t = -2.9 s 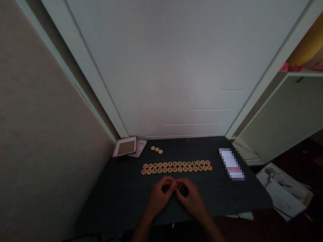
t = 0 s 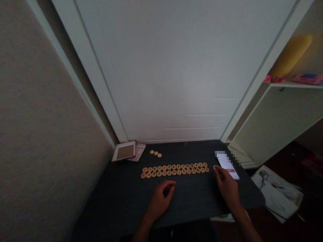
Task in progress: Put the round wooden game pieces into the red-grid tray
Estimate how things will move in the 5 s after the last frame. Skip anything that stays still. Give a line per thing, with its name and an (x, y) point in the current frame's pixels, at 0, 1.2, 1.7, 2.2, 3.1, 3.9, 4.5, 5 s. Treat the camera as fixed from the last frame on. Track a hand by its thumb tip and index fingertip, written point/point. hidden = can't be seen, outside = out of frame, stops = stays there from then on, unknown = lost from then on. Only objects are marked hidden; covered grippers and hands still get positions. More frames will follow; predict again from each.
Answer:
round wooden chess piece: (152, 152) hidden (152, 151) (174, 179) (175, 183) stops
left hand: (174, 187)/(177, 185) (155, 156)/(157, 152) (155, 151)/(156, 149) (173, 180)/(175, 177) (176, 184)/(175, 183) stops
right hand: (215, 172)/(216, 167) (210, 179)/(207, 173) (187, 186)/(181, 184) (181, 185)/(179, 177) (177, 190)/(174, 181) (178, 188)/(176, 184) (177, 190)/(174, 184) (178, 187)/(175, 183)

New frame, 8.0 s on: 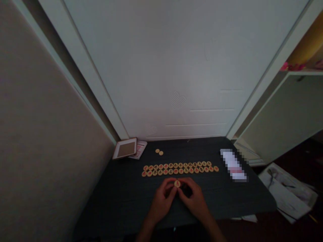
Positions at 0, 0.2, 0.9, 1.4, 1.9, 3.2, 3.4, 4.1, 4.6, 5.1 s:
round wooden chess piece: (177, 184) (177, 186) (176, 184) (176, 183) (180, 186) (176, 185) (175, 186) (211, 168) (215, 164) (213, 164)
left hand: (178, 187)/(178, 182) (177, 185)/(176, 184) (176, 184)/(176, 182) (177, 186)/(178, 181) (180, 189)/(181, 184) (178, 186)/(177, 182) (178, 185)/(177, 185) (178, 190)/(181, 188) stops
right hand: (179, 190)/(177, 183) (178, 192)/(175, 185) (178, 189)/(175, 182) (178, 188)/(176, 181) (179, 186)/(179, 184) (178, 190)/(176, 182) (178, 191)/(174, 184) (212, 173)/(212, 168) (215, 166)/(216, 163) (214, 166)/(213, 163)

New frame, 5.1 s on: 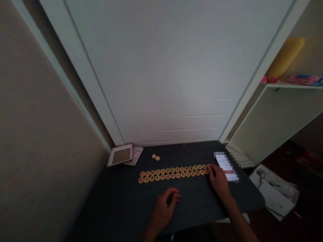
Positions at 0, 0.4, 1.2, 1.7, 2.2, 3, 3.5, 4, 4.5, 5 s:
round wooden chess piece: (154, 156) (154, 156) (154, 156) hidden hidden hidden hidden (178, 163) (177, 167) (176, 176)
left hand: (177, 194)/(179, 193) (178, 194)/(180, 193) (177, 191)/(179, 191) (157, 158)/(161, 154) unknown
right hand: (209, 169)/(208, 166) (211, 173)/(211, 167) (212, 173)/(210, 167) (192, 185)/(186, 181) (181, 175)/(175, 173) (173, 162)/(176, 160) (176, 164)/(179, 162) (175, 166)/(180, 162) (174, 171)/(179, 166) (174, 180)/(178, 174)

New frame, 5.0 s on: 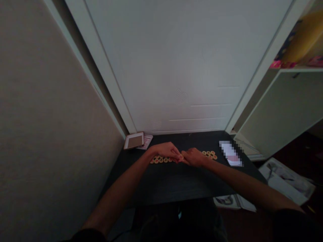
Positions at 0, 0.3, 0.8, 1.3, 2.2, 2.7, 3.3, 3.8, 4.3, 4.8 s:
round wooden chess piece: (181, 157) (181, 159) (182, 163) (184, 166) (180, 166) stops
left hand: (181, 159)/(181, 161) (183, 159)/(182, 164) (182, 164)/(185, 167) (184, 169)/(185, 165) (181, 169)/(180, 168) (181, 167)/(181, 169) (182, 169)/(182, 170) (181, 169)/(181, 168) (180, 168)/(182, 166) (183, 170)/(182, 167)
right hand: (179, 162)/(183, 158) (179, 163)/(182, 159) (181, 168)/(180, 167) (184, 168)/(183, 173) (181, 171)/(178, 166) (182, 169)/(180, 166) (182, 168)/(181, 169) (181, 168)/(179, 168) stops

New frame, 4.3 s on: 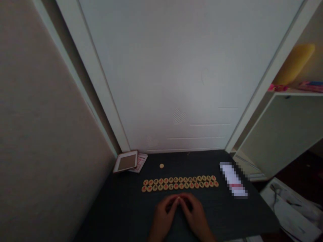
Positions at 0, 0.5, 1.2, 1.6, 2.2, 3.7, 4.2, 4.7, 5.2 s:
round wooden chess piece: (179, 198) (180, 202) (180, 203) (170, 198) (137, 190) stops
round wooden chess piece: (161, 165) (161, 165) (161, 165) (161, 165) (161, 165) (162, 166) (164, 166) (182, 200) (181, 203)
left hand: (179, 201)/(180, 197) (182, 206)/(181, 200) (183, 207)/(182, 199) (172, 200)/(171, 194) (138, 192)/(139, 188) (164, 170)/(166, 165) (166, 169)/(169, 165) (184, 201)/(185, 199) (182, 204)/(181, 202)
right hand: (181, 201)/(178, 199) (180, 203)/(178, 199) (181, 202)/(178, 202) (184, 197)/(180, 199) (181, 199)/(178, 200) (186, 198)/(184, 199) (188, 198)/(186, 196) (184, 209)/(183, 200) (183, 212)/(182, 203)

